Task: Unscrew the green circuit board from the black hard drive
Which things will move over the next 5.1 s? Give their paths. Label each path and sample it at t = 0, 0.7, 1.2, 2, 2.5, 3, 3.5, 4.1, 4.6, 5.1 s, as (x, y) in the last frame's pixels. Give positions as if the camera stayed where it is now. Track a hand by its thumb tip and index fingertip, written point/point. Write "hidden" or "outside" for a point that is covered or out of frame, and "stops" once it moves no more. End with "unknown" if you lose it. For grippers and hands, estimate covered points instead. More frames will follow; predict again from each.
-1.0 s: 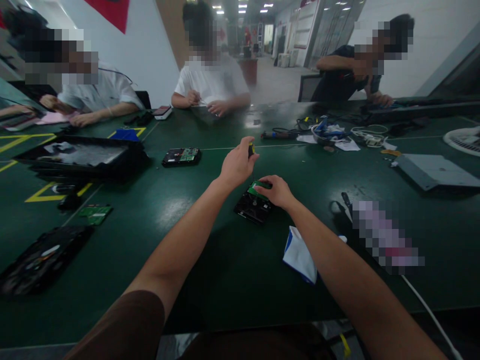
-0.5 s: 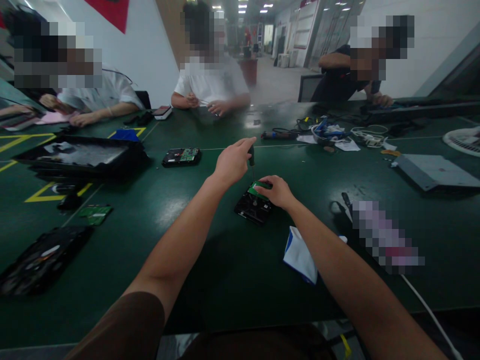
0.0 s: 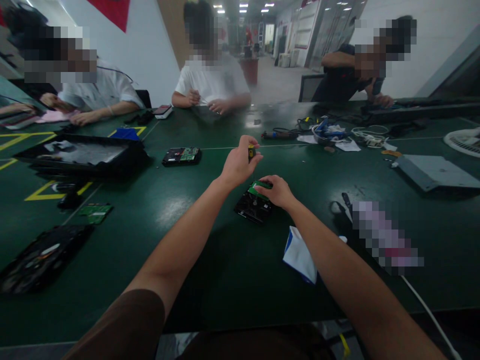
left hand: (259, 156)/(257, 143) (253, 154)/(254, 137) (258, 153)/(258, 145) (263, 157)/(261, 146) (253, 155)/(259, 137) (257, 153)/(256, 141) (254, 153)/(260, 138) (258, 155)/(253, 140) (249, 152)/(255, 139) (258, 155)/(254, 139)

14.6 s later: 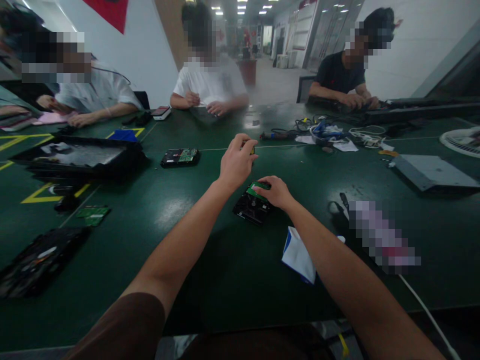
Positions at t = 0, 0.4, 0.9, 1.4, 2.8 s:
black and yellow screwdriver: (252, 156) (248, 154) (251, 157) (254, 161) (252, 166)
left hand: (253, 155)/(259, 143) (252, 156)/(250, 141) (252, 154)/(257, 141) (264, 151)/(261, 148) (258, 147)/(260, 159)

